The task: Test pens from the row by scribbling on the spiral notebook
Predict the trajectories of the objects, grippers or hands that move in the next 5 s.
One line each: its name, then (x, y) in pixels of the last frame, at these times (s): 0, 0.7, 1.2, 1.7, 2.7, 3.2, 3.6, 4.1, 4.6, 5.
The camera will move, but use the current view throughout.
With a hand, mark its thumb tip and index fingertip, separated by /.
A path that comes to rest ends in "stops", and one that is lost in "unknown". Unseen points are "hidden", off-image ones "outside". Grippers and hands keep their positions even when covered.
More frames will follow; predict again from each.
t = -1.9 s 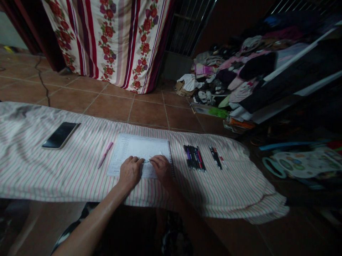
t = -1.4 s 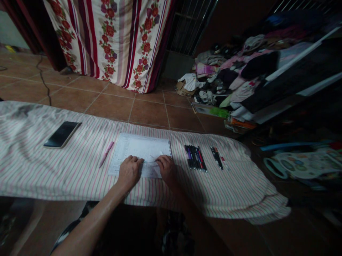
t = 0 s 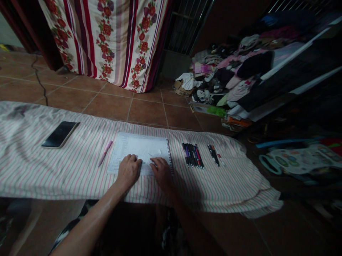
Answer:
left hand: (138, 164)/(142, 163) (135, 165)/(139, 163) (133, 165)/(139, 162) (134, 159)/(137, 156) (137, 158)/(141, 156) (136, 159)/(142, 157) (137, 159)/(143, 157) (141, 162)/(145, 159) (137, 158)/(140, 155) (133, 158)/(137, 154)
right hand: (152, 163)/(149, 160) (152, 165)/(150, 163) (154, 163)/(152, 163) (164, 160)/(161, 158) (163, 159)/(160, 158) (163, 159)/(159, 158) (162, 158)/(158, 158) (150, 160)/(150, 155) (154, 156)/(153, 152) (151, 154)/(149, 154)

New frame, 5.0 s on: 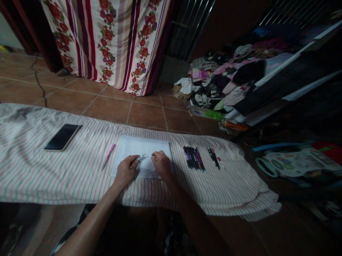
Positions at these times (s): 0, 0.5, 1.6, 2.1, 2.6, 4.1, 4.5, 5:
light blue pen: (141, 159) (141, 159) (147, 215) outside outside outside outside outside
left hand: (137, 161)/(140, 157) (138, 161)/(141, 157) (148, 225)/(149, 207) outside unknown
right hand: (153, 157)/(151, 157) (154, 157)/(152, 158) (204, 213)/(200, 201) unknown

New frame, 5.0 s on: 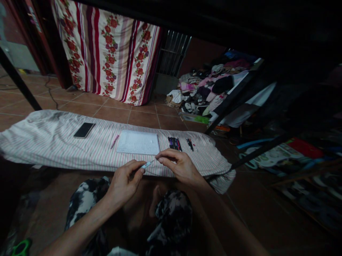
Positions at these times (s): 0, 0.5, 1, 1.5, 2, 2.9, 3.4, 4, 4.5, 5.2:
light blue pen: (145, 166) (146, 166) (147, 167) (146, 167) (146, 168) (139, 163) (138, 158) (140, 160) (140, 157) (142, 162)
small white pen tip cone: (151, 141) (151, 141) (151, 141) (151, 141) (151, 141) (151, 141) (151, 141) (152, 140) (150, 142) (148, 150)
left hand: (144, 169)/(148, 164) (144, 170)/(149, 165) (143, 171)/(149, 165) (144, 171)/(150, 167) (144, 171)/(150, 166) (141, 165)/(141, 161) (139, 159)/(139, 158) (140, 160)/(141, 159) (141, 158)/(141, 158) (142, 165)/(142, 161)
right hand: (159, 158)/(155, 159) (159, 160)/(155, 160) (158, 161)/(154, 162) (157, 161)/(152, 157) (154, 163)/(149, 160) (154, 154)/(152, 153) (154, 147)/(152, 147) (152, 141)/(151, 141) (150, 142)/(148, 143) (150, 149)/(148, 147)

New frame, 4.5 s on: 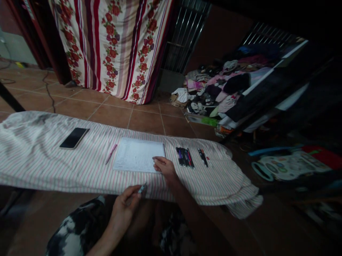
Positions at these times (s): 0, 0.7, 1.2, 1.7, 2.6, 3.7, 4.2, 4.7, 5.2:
light blue pen: (142, 189) (144, 211) (142, 223) (142, 224) (145, 233) (145, 247) outside outside (146, 255)
small white pen tip cone: (154, 159) (158, 208) (154, 231) (153, 236) (152, 245) outside hidden hidden hidden
left hand: (142, 193)/(143, 189) (145, 222)/(145, 207) (144, 234)/(145, 215) (144, 235)/(145, 215) (144, 238)/(148, 220) (141, 253)/(151, 241) outside outside outside/(152, 249)
right hand: (155, 160)/(152, 159) (159, 200)/(156, 192) (157, 219)/(152, 205) (155, 222)/(151, 209) (156, 231)/(151, 219) (158, 247)/(154, 242) (159, 251)/outside (155, 250)/outside (154, 243)/(157, 255)

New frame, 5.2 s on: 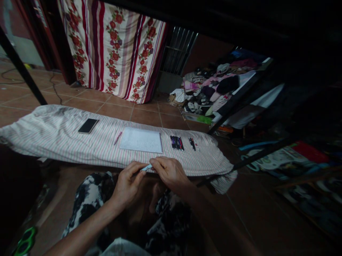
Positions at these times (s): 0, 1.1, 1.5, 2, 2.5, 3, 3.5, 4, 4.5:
light blue pen: (147, 168) (146, 167) (147, 168) (147, 170) (148, 174) (147, 189) (144, 200) (142, 206) (140, 204)
small white pen tip cone: hidden (152, 162) (153, 163) (154, 164) (155, 168) (154, 181) (149, 193) (146, 201) (144, 200)
left hand: (145, 171)/(150, 166) (146, 171)/(148, 166) (147, 172)/(149, 168) (148, 174)/(150, 169) (149, 179)/(151, 172) (148, 197)/(152, 186) (145, 208)/(146, 192) (144, 213)/(145, 196) (142, 212)/(143, 196)
right hand: (151, 160)/(153, 171) (152, 166)/(148, 158) (151, 167)/(150, 159) (153, 166)/(151, 164) (153, 171)/(152, 168) (154, 185)/(150, 179) (146, 198)/(143, 192) (142, 210)/(140, 196) (149, 201)/(143, 193)

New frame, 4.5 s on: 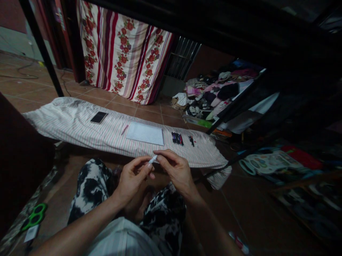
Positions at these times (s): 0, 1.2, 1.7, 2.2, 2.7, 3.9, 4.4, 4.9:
light blue pen: (152, 161) (151, 163) (151, 164) (150, 167) (149, 171) (137, 173) (151, 169) (149, 166)
small white pen tip cone: (155, 157) (153, 161) (155, 162) (156, 164) hidden hidden hidden hidden
left hand: (153, 165)/(153, 158) (153, 166)/(153, 161) (152, 167)/(153, 165) (153, 169)/(154, 167) (153, 172)/(155, 172) (150, 179)/(156, 171) (150, 172)/(155, 167) (151, 170)/(152, 165)
right hand: (159, 157)/(154, 154) (156, 160)/(153, 160) (156, 163)/(152, 161) (156, 166)/(155, 166) (156, 170)/(159, 172) (152, 160)/(161, 181) (154, 153)/(160, 182) (156, 165)/(150, 164)

